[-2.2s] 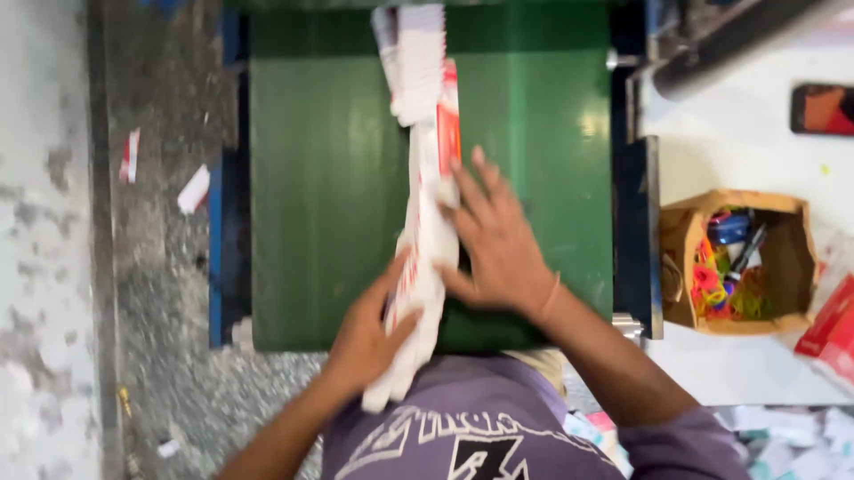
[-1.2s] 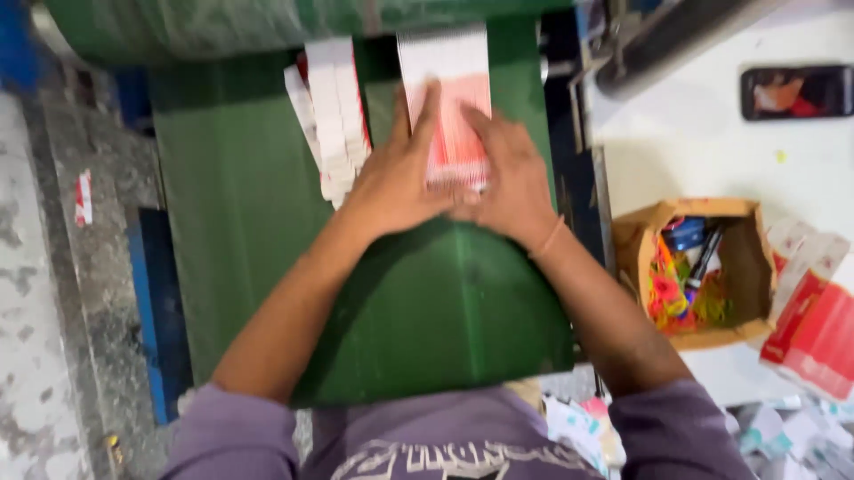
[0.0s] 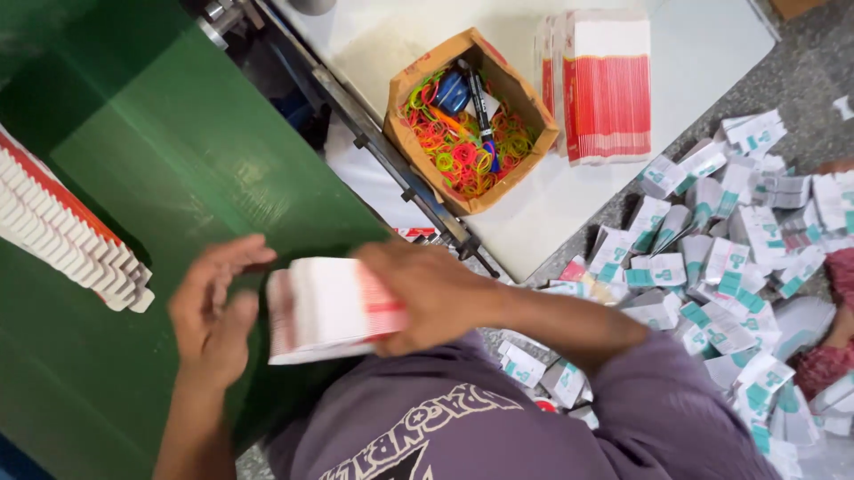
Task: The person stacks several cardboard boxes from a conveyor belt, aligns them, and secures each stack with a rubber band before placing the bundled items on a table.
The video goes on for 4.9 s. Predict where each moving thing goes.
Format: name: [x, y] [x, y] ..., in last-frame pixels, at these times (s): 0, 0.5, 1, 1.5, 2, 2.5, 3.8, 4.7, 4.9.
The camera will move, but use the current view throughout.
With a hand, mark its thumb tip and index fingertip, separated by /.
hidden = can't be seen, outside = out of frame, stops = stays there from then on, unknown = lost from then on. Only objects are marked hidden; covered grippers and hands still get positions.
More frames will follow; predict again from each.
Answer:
stack of red and white flat cartons: [344, 309] [467, 326] [468, 297] [429, 272] [392, 280] [456, 216] hidden hidden hidden
green rubber band: hidden hidden hidden [380, 285] [246, 272] hidden hidden hidden hidden
left hand: [276, 282]/[259, 234] [447, 157]/[450, 157] [404, 153]/[401, 163] [374, 294]/[376, 289] [196, 270]/[213, 229] [431, 409]/[427, 341] [342, 377]/[338, 337] [41, 208]/[19, 181] [48, 230]/[2, 202]
right hand: [388, 344]/[366, 272] [495, 382]/[449, 279] [499, 351]/[469, 272] [456, 310]/[414, 256] [429, 338]/[401, 255] [494, 187]/[467, 168] [414, 152]/[417, 94] [45, 209]/[21, 157] [56, 224]/[20, 165]

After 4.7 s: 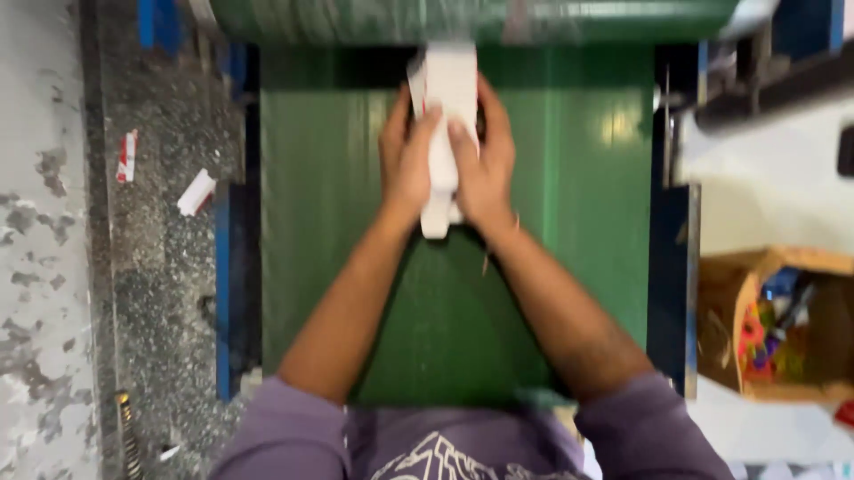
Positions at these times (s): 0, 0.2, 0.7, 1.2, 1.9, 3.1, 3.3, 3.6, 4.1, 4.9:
stack of red and white flat cartons: [446, 133] [435, 120] [430, 112] [434, 169] [440, 184] [446, 254] [476, 312] [700, 150] [667, 135] [659, 118]
left hand: [436, 111]/[433, 78] [428, 130]/[411, 81] [424, 125]/[406, 69] [426, 171]/[403, 112] [434, 188]/[406, 135] [433, 253]/[419, 206] [434, 340]/[423, 278] [571, 217]/[605, 143] [568, 201]/[616, 92] [582, 213]/[571, 88]
right hand: [455, 123]/[473, 77] [447, 136]/[467, 80] [440, 136]/[464, 77] [441, 178]/[465, 121] [451, 199]/[471, 144] [444, 220]/[451, 166] [470, 310]/[474, 246] [631, 206]/[726, 112] [592, 217]/[658, 116] [577, 131]/[693, 55]

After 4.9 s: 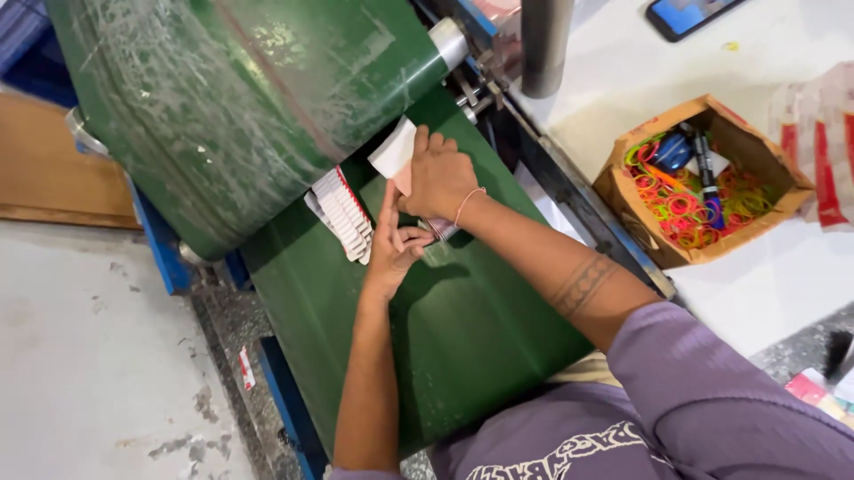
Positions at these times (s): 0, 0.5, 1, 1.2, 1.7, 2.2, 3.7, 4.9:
stack of red and white flat cartons: [411, 173] [475, 291] [496, 325] [576, 388] [623, 400] [551, 352] [512, 280] hidden
left hand: [424, 245]/[387, 184] [475, 319]/[445, 248] [440, 300]/[433, 264] [485, 279]/[487, 261] [660, 239]/[662, 240] [503, 344]/[504, 342] [519, 399]/[522, 369] [518, 393]/[521, 367]
right hand: [399, 204]/[428, 126] [509, 319]/[473, 253] [525, 364]/[511, 303] [591, 440]/[557, 357] [648, 454]/[598, 354] [576, 376]/[528, 332] [531, 345]/[546, 247] unknown

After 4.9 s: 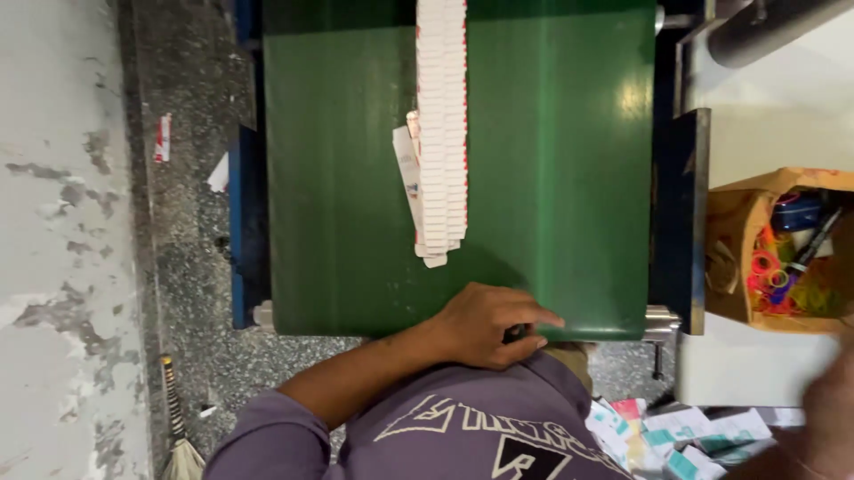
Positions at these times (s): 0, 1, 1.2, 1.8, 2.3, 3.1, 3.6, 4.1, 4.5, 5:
stack of red and white flat cartons: [438, 140] [442, 100] [462, 85] [477, 60] [458, 95] [472, 96] [458, 107] [453, 127] [453, 137] [457, 221]
left hand: [534, 341]/[553, 321] [418, 67]/[431, 58] [456, 77]/[442, 45] [472, 65]/[442, 27] [451, 98]/[432, 60] [469, 113]/[453, 74] [456, 129]/[439, 94] [452, 149]/[427, 108] [454, 158]/[426, 110] [449, 283]/[448, 224]

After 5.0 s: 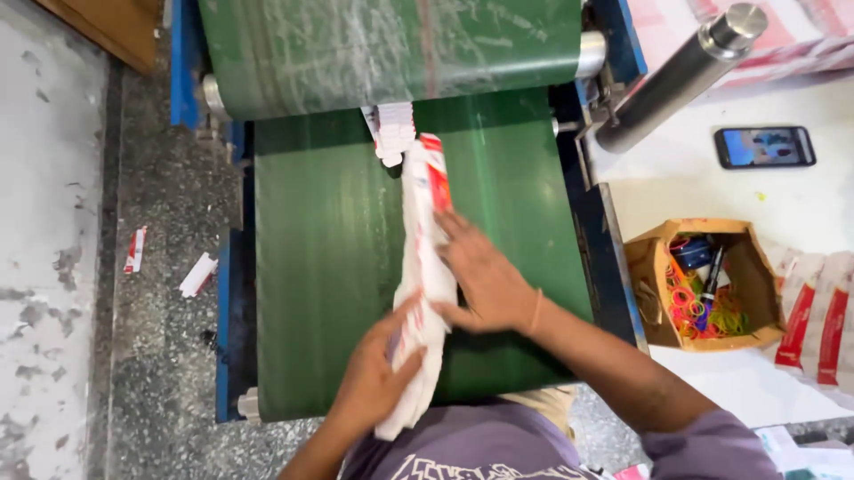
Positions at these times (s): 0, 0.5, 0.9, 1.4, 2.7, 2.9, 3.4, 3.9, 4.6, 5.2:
stack of red and white flat cartons: [422, 287] [473, 160] [487, 159] [481, 130] [580, 420] [591, 426] [593, 415] [637, 414] [556, 376] [607, 319]
red rubber band: hidden hidden hidden hidden hidden hidden hidden [656, 289] [519, 302] hidden
left hand: [421, 342]/[415, 288] [461, 247]/[455, 155] [485, 235]/[478, 135] [486, 228]/[446, 121] [641, 270]/[635, 272] [639, 267]/[631, 273] [641, 271]/[631, 273] [659, 292]/[644, 292] [500, 276]/[512, 272] [519, 443]/[549, 400]
right hand: [434, 296]/[442, 238] [486, 234]/[509, 156] [488, 224]/[526, 126] [463, 161]/[511, 110] outside/[573, 371] outside/[588, 377] [618, 471]/[588, 373] [656, 464]/[644, 356] [563, 427]/[552, 330] [648, 325]/[613, 291]

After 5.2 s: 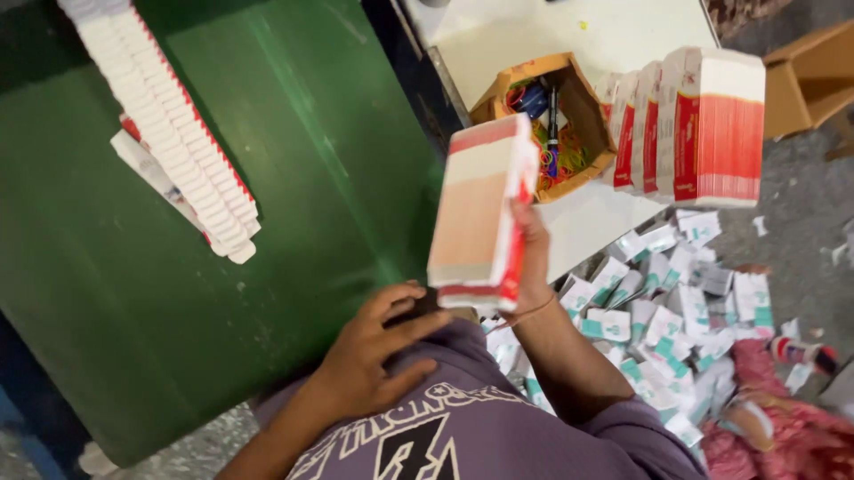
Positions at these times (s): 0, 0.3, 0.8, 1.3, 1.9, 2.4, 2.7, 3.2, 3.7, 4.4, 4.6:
stack of red and white flat cartons: [654, 131] [654, 131] [654, 131] [654, 131] [685, 122] [691, 94] [663, 96] hidden hidden [562, 2] hidden
stack of red and white flat cartons: [718, 128] [718, 128] [718, 128] [718, 128] [722, 120] [735, 96] [685, 88] [676, 17] outside outside hidden
stack of red and white flat cartons: [483, 213] [744, 143] [776, 170] [769, 163] [780, 132] [785, 106] [722, 84] [718, 22] outside outside hidden
banded bundle of red and white cartons: [627, 136] [627, 136] [627, 136] [627, 136] [659, 126] [659, 102] [640, 112] hidden hidden [545, 36] [545, 36]
left hand: [434, 370]/[446, 319] [401, 341]/[403, 315] [429, 330]/[434, 308] [433, 318]/[440, 296] [438, 321]/[447, 292] [509, 214]/[511, 195] [671, 48]/[614, 50] outside outside [436, 146]/[438, 78] [239, 266]/[222, 236]
right hand: [518, 206]/[482, 182] [701, 186]/[725, 125] [738, 162]/[826, 132] [781, 177]/outside [718, 145]/[792, 166] [713, 121]/[791, 141] [659, 141]/[735, 132] [640, 90]/[711, 71] [588, 29]/outside [593, 147]/[615, 128] [454, 230]/[448, 206]

